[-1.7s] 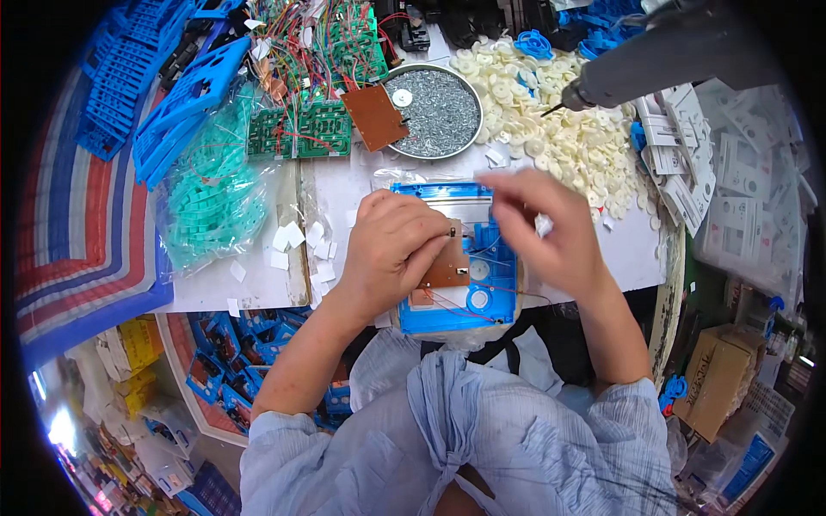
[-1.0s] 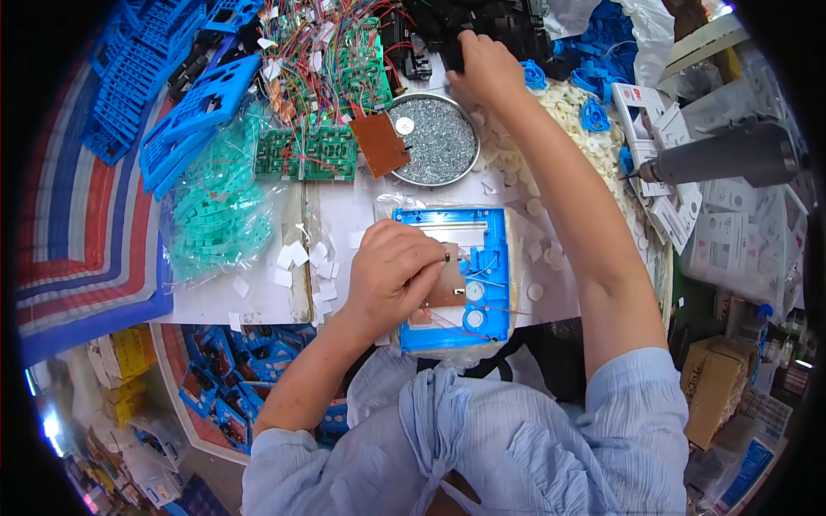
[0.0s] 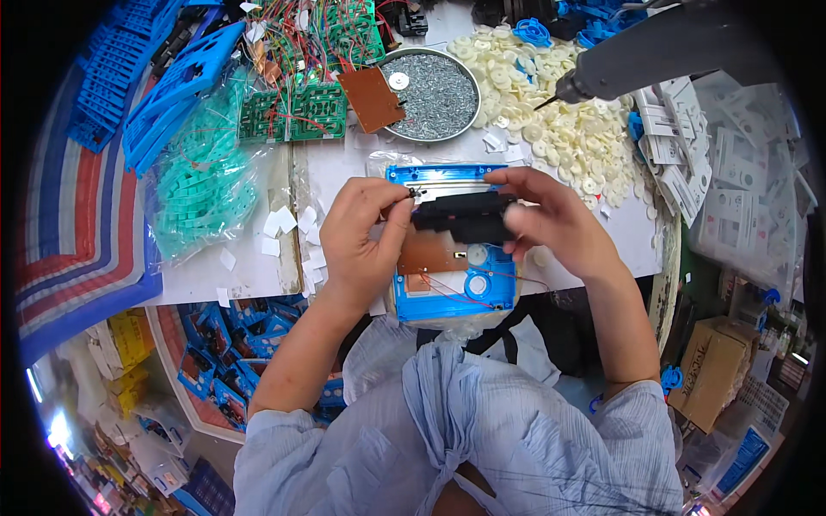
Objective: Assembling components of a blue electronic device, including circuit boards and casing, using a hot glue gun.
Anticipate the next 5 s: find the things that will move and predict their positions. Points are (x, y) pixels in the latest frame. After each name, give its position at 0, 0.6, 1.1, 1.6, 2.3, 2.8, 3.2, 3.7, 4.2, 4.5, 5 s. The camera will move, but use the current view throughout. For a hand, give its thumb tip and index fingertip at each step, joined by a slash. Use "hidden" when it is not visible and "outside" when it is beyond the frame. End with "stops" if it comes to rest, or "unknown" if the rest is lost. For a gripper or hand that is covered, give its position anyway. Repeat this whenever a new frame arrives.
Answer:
black plastic mechanism: (465, 215) (462, 224) (457, 243) (455, 240) (477, 244) (459, 247) (450, 251) (448, 247) (460, 242) (460, 242) (477, 241)
gray electric screwdriver: (658, 54) (658, 54) (658, 54) (658, 54) (658, 54) (658, 54) (658, 54) (658, 54) (658, 54) (709, 139) (644, 220)
left hand: (406, 203)/(405, 194) (404, 205)/(403, 196) (415, 218)/(418, 211) (428, 224)/(429, 214) (428, 241)/(432, 223) (422, 269)/(440, 229) (442, 224)/(425, 230) (445, 185)/(428, 183) (456, 114)/(445, 113) (482, 141)/(472, 135) (458, 247)/(459, 237)
right hand: (505, 222)/(490, 189) (500, 255)/(491, 192) (493, 265)/(488, 234) (495, 262)/(483, 230) (493, 263)/(480, 230) (489, 264)/(459, 225) (493, 269)/(456, 228) (491, 259)/(456, 216) (681, 240)/(712, 192) (719, 144)/(683, 68) (604, 317)/(617, 202)

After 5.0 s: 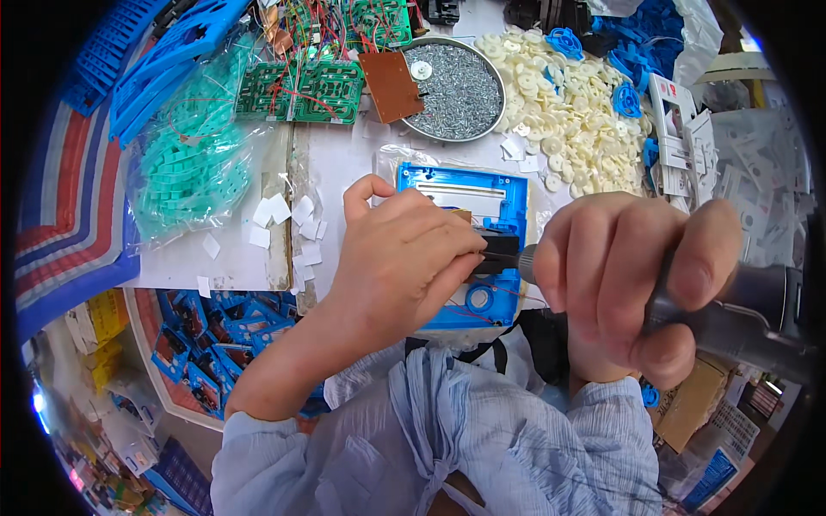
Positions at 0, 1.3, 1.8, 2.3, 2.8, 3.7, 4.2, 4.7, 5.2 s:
black plastic mechanism: (483, 253) (458, 252) (454, 250) (471, 240) (467, 201) (459, 190) (490, 195) stops
gray electric screwdriver: (697, 297) (643, 275) (615, 314) (716, 213) (716, 213) (716, 213) (716, 213) (713, 123) (724, 229)
left hand: (467, 261)/(470, 252) (435, 272)/(444, 233) (442, 267)/(447, 235) (441, 263)/(447, 223) (409, 228)/(411, 184) (430, 250)/(441, 194) (449, 97)/(445, 99) (504, 124)/(493, 121) (502, 217)/(495, 210)
right hand: (649, 387)/(687, 283) (495, 296)/(522, 218) (428, 294)/(472, 238) (652, 338)/(779, 155) (492, 235)/(478, 177) (496, 215)/(488, 170) (701, 95)/(692, 31) (669, 125)/(649, 4) (656, 219)/(667, 83)

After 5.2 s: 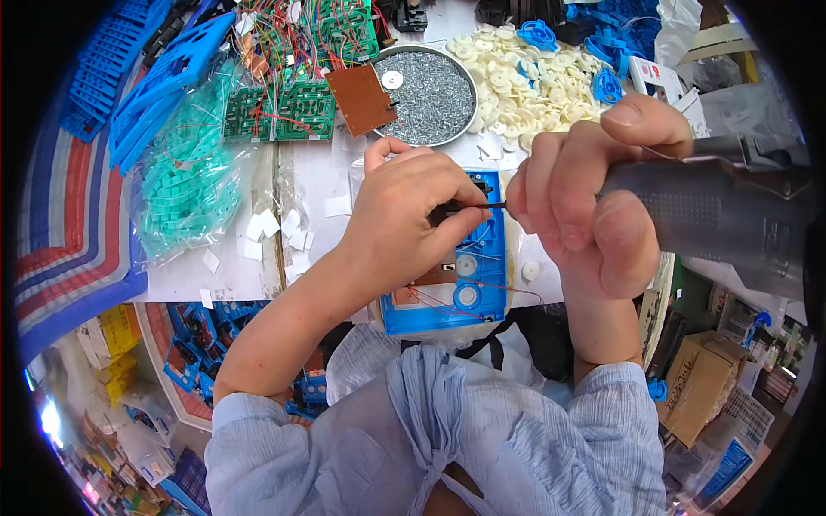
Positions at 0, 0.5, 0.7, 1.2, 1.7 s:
blue plastic casing with circuit board: (443, 253) (443, 253) (443, 253) (443, 253) (273, 362)
black plastic mechanism: (447, 208) (447, 208) (447, 208) (447, 208) (229, 335)
gray electric screwdriver: (684, 209) (677, 196) (646, 141) (611, 118) (728, 54)
left hand: (479, 217)/(470, 211) (482, 214)/(472, 194) (457, 216)/(450, 193) (459, 210)/(454, 185) (246, 359)/(223, 286)
right hand: (608, 206)/(608, 55) (583, 181)/(596, 69) (525, 130)/(532, 74) (474, 137)/(490, 104) (610, 97)/(655, 45)

